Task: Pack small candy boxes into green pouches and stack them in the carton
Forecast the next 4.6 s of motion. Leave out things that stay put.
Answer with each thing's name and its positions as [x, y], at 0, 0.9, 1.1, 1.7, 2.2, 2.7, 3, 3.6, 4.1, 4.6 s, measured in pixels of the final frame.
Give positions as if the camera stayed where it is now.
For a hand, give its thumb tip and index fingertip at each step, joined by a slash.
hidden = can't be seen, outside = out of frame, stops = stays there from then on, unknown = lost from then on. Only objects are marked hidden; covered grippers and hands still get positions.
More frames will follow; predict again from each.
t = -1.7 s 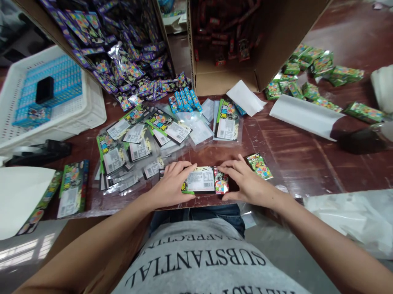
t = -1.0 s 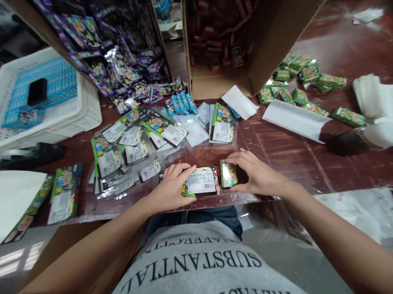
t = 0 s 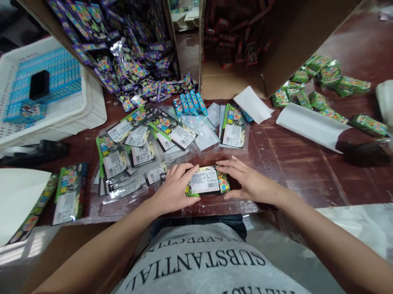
white sticker sheet: [253, 105] [253, 105] [253, 105] [253, 105] [250, 103] [233, 149] [227, 138] [246, 145] [266, 149] [266, 151]
left hand: [196, 195]/[200, 166] [196, 161]/[191, 150] [189, 153]/[191, 152] [198, 147]/[196, 151] [196, 150]/[198, 153] [227, 125]/[224, 109] [219, 122]/[215, 120] [239, 134]/[235, 130] [258, 145]/[258, 137] [259, 168]/[262, 161]
right hand: [226, 199]/[217, 167] [211, 159]/[212, 151] [208, 158]/[206, 153] [208, 147]/[208, 151] [247, 115]/[256, 103] [250, 131]/[244, 129] [243, 131]/[245, 128] [262, 140]/[264, 137] [281, 147]/[278, 152] [291, 141]/[286, 152]

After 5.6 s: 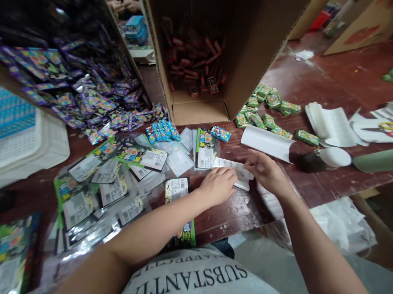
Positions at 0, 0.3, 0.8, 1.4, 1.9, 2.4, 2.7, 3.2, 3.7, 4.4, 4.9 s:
green printed pouch: [180, 211] [180, 211] [181, 227] [175, 233] [152, 186] [174, 224] [177, 231] [181, 237] [182, 240] [179, 245] [95, 223]
white sticker sheet: [236, 172] [238, 176] [230, 187] stops
left hand: [235, 190]/[236, 181] [233, 194]/[235, 182] [171, 194]/[175, 192] [168, 201]/[168, 198] [120, 195]/[114, 171] [156, 206]/[150, 189] [163, 212]/[163, 204] [170, 207]/[173, 206] [173, 213]/[174, 207] [177, 212]/[178, 210] [101, 247]/[47, 221]
right hand: [247, 165]/[246, 153] [251, 161]/[253, 146] [187, 189]/[187, 169] [176, 196]/[168, 174] [196, 188]/[207, 162] [182, 198]/[192, 169] [186, 205]/[186, 178] [188, 207]/[195, 174] [192, 203]/[197, 172] [182, 211]/[183, 200] [70, 216]/[83, 208]

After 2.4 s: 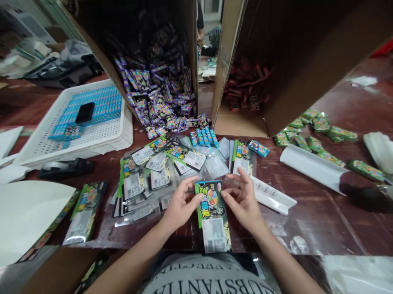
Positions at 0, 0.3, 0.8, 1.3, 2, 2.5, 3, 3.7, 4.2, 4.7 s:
green printed pouch: [212, 216] [213, 224] [219, 229] [220, 231] [218, 235] [152, 195] [79, 202] stops
green printed pouch: hidden hidden hidden hidden hidden hidden [150, 163] [146, 176] [185, 212] [205, 199]
left hand: [201, 195]/[196, 179] [205, 202]/[203, 196] [214, 199]/[214, 199] [218, 204]/[217, 199] [219, 204]/[219, 204] [156, 215]/[129, 183] [140, 167]/[136, 153] [154, 169]/[163, 164] [192, 224]/[198, 193] [201, 189]/[200, 187]
right hand: [224, 194]/[236, 170] [226, 201]/[229, 176] [230, 203]/[240, 174] [235, 200]/[239, 174] [226, 204]/[226, 195] [146, 182]/[148, 180] [172, 159]/[176, 143] [163, 160]/[159, 149] [203, 205]/[204, 211] [212, 188]/[212, 190]

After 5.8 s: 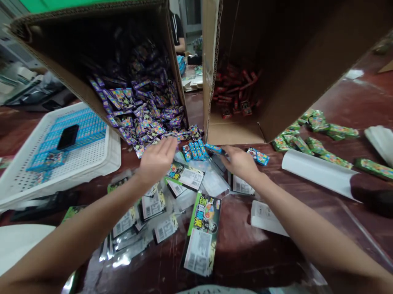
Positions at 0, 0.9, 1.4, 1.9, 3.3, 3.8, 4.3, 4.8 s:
green printed pouch: [203, 234] [203, 217] [205, 218] [205, 218] [205, 218] [205, 218] [203, 228] [185, 248]
small blue candy box: [214, 149] [236, 236] [230, 228] [230, 228] [230, 228] [230, 228] [230, 228] [233, 233]
small red candy box: [226, 113] [226, 113] [227, 111] [225, 112] [289, 235] [265, 221] stops
small green candy box: hidden hidden hidden [334, 224] [356, 265] [361, 286] [326, 273] [295, 262]
left hand: [172, 155]/[179, 142] [250, 264]/[246, 225] [242, 122]/[239, 111] [241, 126]/[233, 115] [291, 222]/[292, 217] [243, 243]/[264, 223] [209, 239]/[231, 248] [193, 275]/[189, 232]
right hand: [221, 155]/[219, 149] [265, 173]/[262, 160] unknown

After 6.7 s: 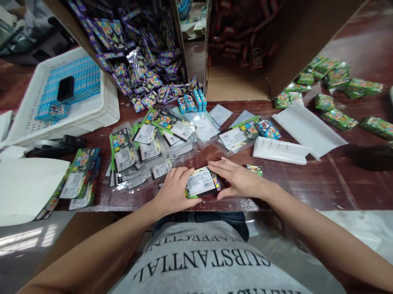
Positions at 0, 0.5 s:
small red candy box: [234, 172] [219, 180]

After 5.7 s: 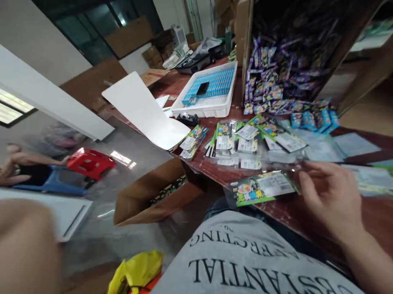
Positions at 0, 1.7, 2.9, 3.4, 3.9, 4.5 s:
green printed pouch: [264, 187] [264, 187] [264, 187] [264, 187] [272, 183] [292, 188]

